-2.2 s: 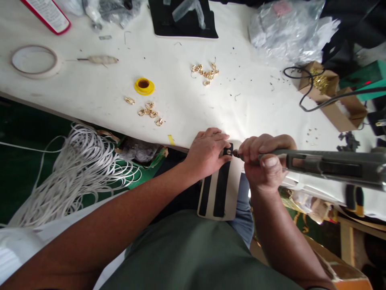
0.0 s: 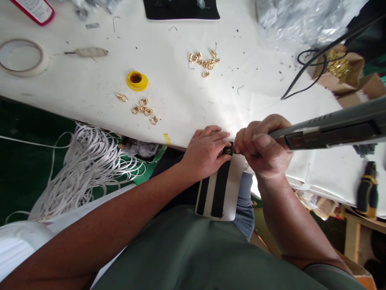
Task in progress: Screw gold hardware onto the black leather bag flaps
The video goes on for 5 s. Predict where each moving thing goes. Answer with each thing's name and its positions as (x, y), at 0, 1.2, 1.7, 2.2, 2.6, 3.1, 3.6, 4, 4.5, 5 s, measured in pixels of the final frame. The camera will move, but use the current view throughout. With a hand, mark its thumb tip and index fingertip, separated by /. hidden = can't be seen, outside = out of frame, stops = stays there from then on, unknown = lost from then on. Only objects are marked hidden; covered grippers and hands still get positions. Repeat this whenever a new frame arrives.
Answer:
grey electric screwdriver: (323, 131) (326, 102) (323, 137) (321, 163) (347, 179) (328, 167) outside (350, 150) (336, 147) (342, 155)
right hand: (258, 140)/(263, 145) (266, 123)/(270, 129) unknown

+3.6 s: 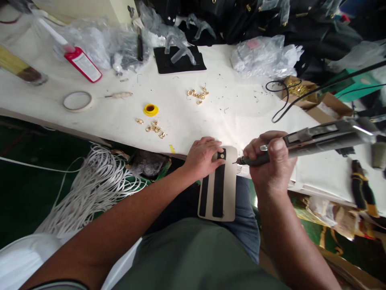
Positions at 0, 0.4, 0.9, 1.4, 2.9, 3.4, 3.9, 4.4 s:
grey electric screwdriver: (308, 141) (274, 132) (269, 133) (269, 135) (257, 145) (251, 131) (248, 121) (289, 134)
right hand: (274, 140)/(265, 141) (238, 131)/(245, 139) (231, 135)/(238, 142) (231, 138)/(238, 146) (244, 146)/(245, 149) (233, 133)/(239, 141) (227, 131)/(234, 137) (265, 130)/(258, 139)

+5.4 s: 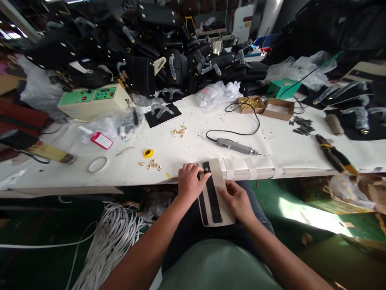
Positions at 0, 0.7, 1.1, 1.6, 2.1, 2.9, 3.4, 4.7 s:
black leather bag flap with striped beige backing: (213, 194) (206, 190) (209, 191) (210, 191) (206, 183) (215, 180) (215, 189) (146, 213)
left hand: (207, 174)/(203, 173) (195, 179)/(200, 185) (203, 181)/(205, 191) (204, 180)/(205, 192) (199, 182)/(205, 182) (217, 206)/(215, 177) (176, 214)/(177, 200) (119, 221)/(132, 208)
right hand: (219, 188)/(218, 185) (215, 187)/(214, 179) (215, 180)/(211, 178) (217, 181)/(213, 179) (218, 188)/(214, 183) (210, 209)/(213, 181) (225, 174)/(216, 171) (156, 213)/(142, 210)

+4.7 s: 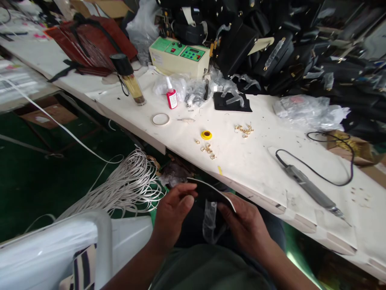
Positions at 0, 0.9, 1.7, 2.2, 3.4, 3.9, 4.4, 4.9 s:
black leather bag flap with striped beige backing: (211, 201) (198, 197) (206, 204) (220, 201) (262, 208) (268, 210) (283, 239) (290, 234)
gold metal clasp fitting: (213, 156) (215, 155) (218, 153) (236, 186) (268, 209) (271, 213) hidden hidden
left hand: (191, 196)/(194, 184) (196, 185)/(196, 182) (204, 189)/(204, 185) (219, 193)/(216, 189) (260, 222)/(261, 210) (271, 240)/(271, 216) (275, 222)/(274, 207) (290, 208)/(270, 176)
right hand: (220, 209)/(209, 197) (213, 158)/(215, 156) (217, 153)/(216, 155) (240, 188)/(236, 185) (268, 215)/(266, 217) (269, 226)/(271, 216) (288, 219)/(276, 212) (301, 211)/(283, 207)

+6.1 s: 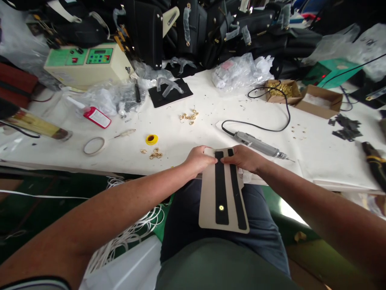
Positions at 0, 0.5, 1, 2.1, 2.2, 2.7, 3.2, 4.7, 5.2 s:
black leather bag flap with striped beige backing: (223, 191) (222, 188) (221, 188) (215, 188) (216, 187) (216, 188) (219, 186) (225, 192) (225, 192)
right hand: (221, 162)/(224, 164) (223, 161)/(227, 162) (223, 161)/(228, 162) (302, 141)/(301, 140) (302, 141)/(300, 139) (300, 139)/(299, 139) (306, 137)/(303, 138) (221, 160)/(221, 161) (220, 160)/(223, 161)

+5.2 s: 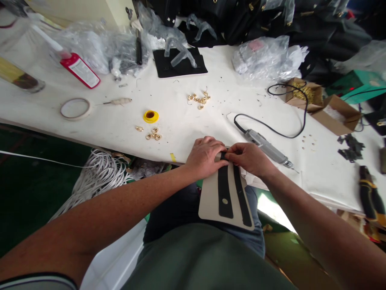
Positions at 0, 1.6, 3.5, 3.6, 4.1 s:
grey electric screwdriver: (268, 148) (292, 127) hidden hidden (270, 133)
right hand: (226, 156)/(228, 158) (294, 128)/(277, 130) unknown

